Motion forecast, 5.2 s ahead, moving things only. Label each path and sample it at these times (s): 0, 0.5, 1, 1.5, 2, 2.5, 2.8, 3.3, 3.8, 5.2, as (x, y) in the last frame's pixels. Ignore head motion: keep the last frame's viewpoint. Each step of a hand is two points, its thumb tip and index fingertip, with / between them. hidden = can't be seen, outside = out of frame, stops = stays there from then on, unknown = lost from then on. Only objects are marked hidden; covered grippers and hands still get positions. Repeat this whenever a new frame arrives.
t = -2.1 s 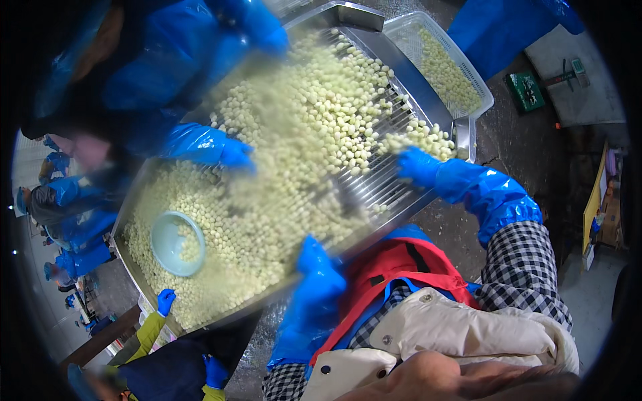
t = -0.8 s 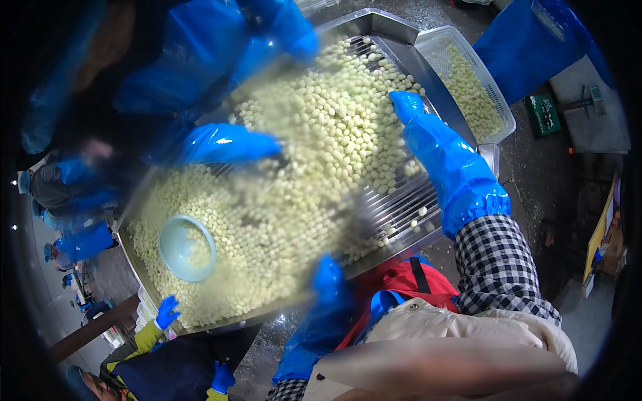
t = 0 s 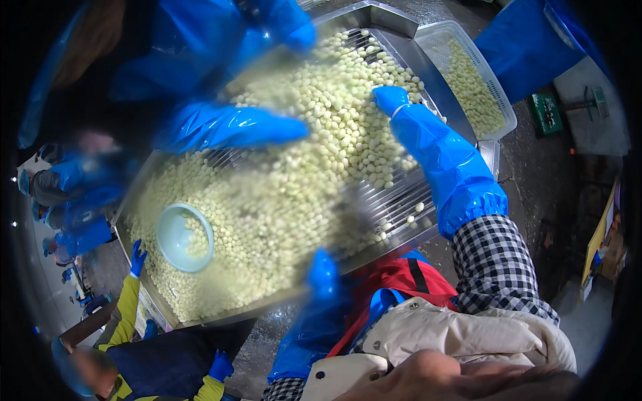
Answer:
handful of peeled garlic cloves: hidden hidden hidden (393, 124) (393, 115) (393, 105) (377, 137) (346, 196) (315, 252) hidden
left hand: (325, 254)/(321, 246) (324, 257)/(320, 252) (322, 257)/(317, 248) (326, 260)/(319, 252) (325, 259)/(319, 252) (325, 261)/(319, 252) (324, 260)/(319, 252) (325, 252)/(323, 247) (310, 244)/(316, 232) (307, 272)/(302, 262)
right hand: (376, 101)/(377, 98) (378, 104)/(378, 102) (367, 105)/(374, 100) (395, 110)/(390, 115) (386, 89)/(388, 87) (391, 97)/(386, 98) (386, 98)/(386, 96) (379, 148)/(378, 153) (328, 205)/(320, 191) (349, 135)/(338, 123)

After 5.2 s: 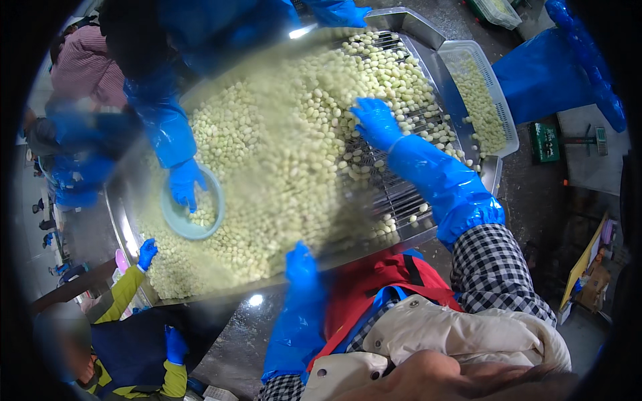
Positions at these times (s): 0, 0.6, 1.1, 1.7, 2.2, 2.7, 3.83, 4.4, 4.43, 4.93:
left hand: (305, 251)/(302, 240) (310, 251)/(307, 242) (313, 230)/(309, 222) (194, 203)/(182, 191) (240, 249)/(233, 245) (243, 249)/(234, 244) (285, 227)/(260, 217) (306, 248)/(298, 221) (310, 243)/(300, 216) (290, 234)/(275, 221)
right hand: (367, 123)/(359, 109) (421, 109)/(419, 96) (418, 139)/(417, 126) (394, 200)/(400, 201) (397, 193)/(402, 192) (401, 189)/(406, 189) (396, 201)/(401, 200) (360, 194)/(369, 188) (348, 194)/(355, 191) (397, 162)/(405, 157)

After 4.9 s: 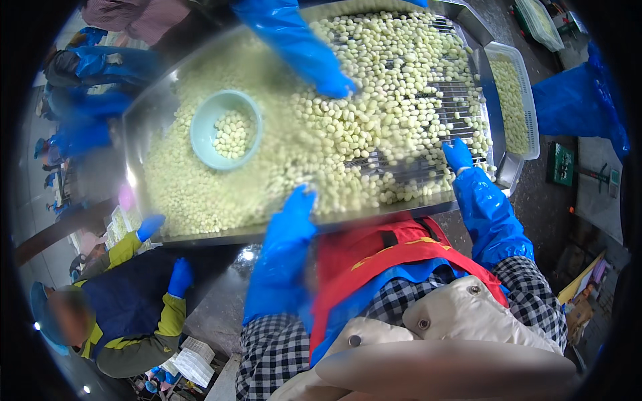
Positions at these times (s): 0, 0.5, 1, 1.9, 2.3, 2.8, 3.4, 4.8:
handful of peeled garlic cloves: hidden hidden hidden (356, 195) (363, 181) (344, 195) (327, 201) (325, 202)
left hand: (317, 191)/(302, 177) (344, 190)/(330, 174) (351, 191)/(346, 178) (360, 182)/(364, 175) (363, 171)/(370, 167) (353, 197)/(353, 177) (332, 190)/(335, 177) (326, 192)/(331, 179)
right hand: (435, 143)/(441, 141) (391, 153)/(391, 145) (393, 135)/(393, 132) (419, 127)/(420, 122) (390, 154)/(390, 146) (372, 156)/(364, 134) (360, 187)/(355, 167) (378, 132)/(371, 121)

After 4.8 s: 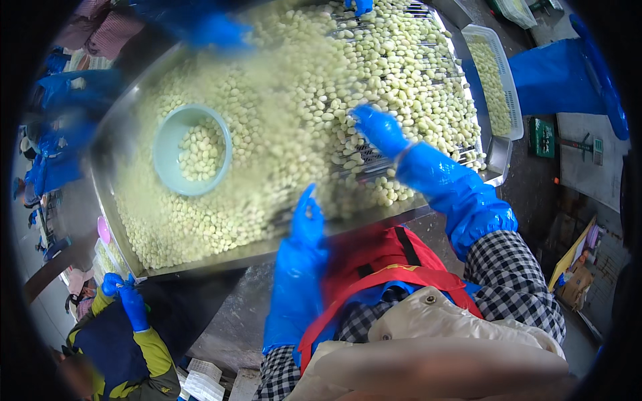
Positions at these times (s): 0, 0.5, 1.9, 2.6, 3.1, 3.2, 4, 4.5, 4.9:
handful of peeled garlic cloves: (309, 212) (324, 196) (327, 188) (329, 190) (327, 190) (328, 190) (335, 190) (337, 171) (333, 170)
left hand: (309, 201)/(311, 186) (325, 187)/(329, 174) (321, 173)/(334, 165) (324, 176)/(332, 169) (321, 173)/(329, 165) (322, 175)/(330, 166) (328, 174)/(336, 167) (325, 161)/(337, 152) (317, 160)/(332, 151)
right hand: (358, 130)/(349, 118) (349, 135)/(350, 128) (339, 167)/(338, 161) (332, 171)/(331, 163) (369, 149)/(361, 127) (379, 108)/(377, 97) (366, 81)/(370, 76) (354, 98)/(352, 87) (341, 125)/(337, 119)

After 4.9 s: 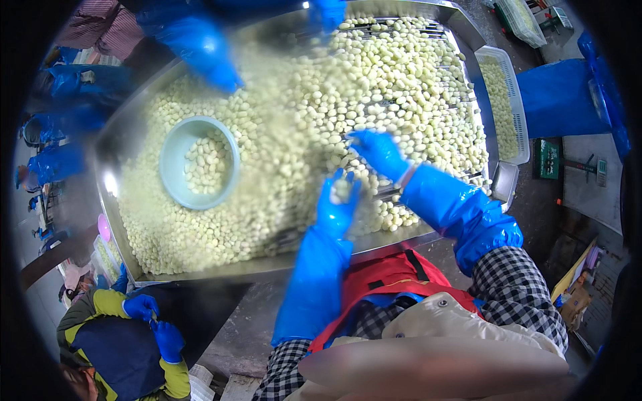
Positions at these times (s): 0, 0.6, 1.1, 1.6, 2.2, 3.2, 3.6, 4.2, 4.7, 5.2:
handful of peeled garlic cloves: (341, 190) (213, 175) hidden hidden hidden hidden hidden hidden hidden hidden
left hand: (325, 180)/(341, 171) (233, 177)/(228, 158) (310, 231)/(305, 222) (317, 236)/(313, 230) (312, 236)/(310, 231) (311, 237)/(307, 229) (368, 193)/(379, 191) (380, 201)/(385, 196) (400, 189)/(406, 180) (396, 181)/(401, 175)
right hand: (352, 147)/(348, 140) (394, 142)/(397, 125) (400, 157)/(401, 133) (380, 154)/(382, 134) (391, 126)/(391, 106) (444, 118)/(444, 112) (393, 197)/(393, 183) (446, 153)/(447, 149) (431, 156)/(433, 152) (426, 151)/(426, 147)

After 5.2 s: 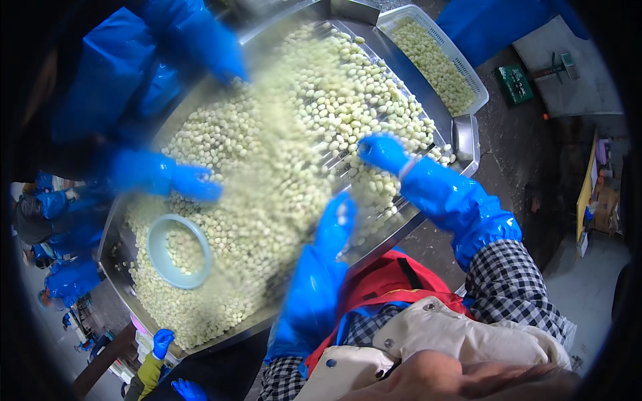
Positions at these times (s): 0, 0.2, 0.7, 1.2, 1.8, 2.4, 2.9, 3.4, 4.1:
handful of peeled garlic cloves: (342, 214) (340, 209) (339, 218) (337, 218) (335, 218) (331, 212) (333, 213) (333, 205) (339, 209)
left hand: (340, 200)/(347, 190) (339, 197)/(346, 185) (337, 213)/(341, 198) (340, 199)/(345, 186) (329, 211)/(332, 197) (318, 202)/(323, 188) (324, 202)/(328, 189) (320, 196)/(326, 184) (328, 200)/(331, 189)
right hand: (362, 155)/(362, 150) (367, 141)/(366, 129) (387, 95)/(385, 89) (344, 214)/(329, 201) (348, 119)/(342, 115) (337, 125)/(336, 113) (336, 120)/(339, 115) (378, 115)/(380, 110) (392, 97)/(390, 96)

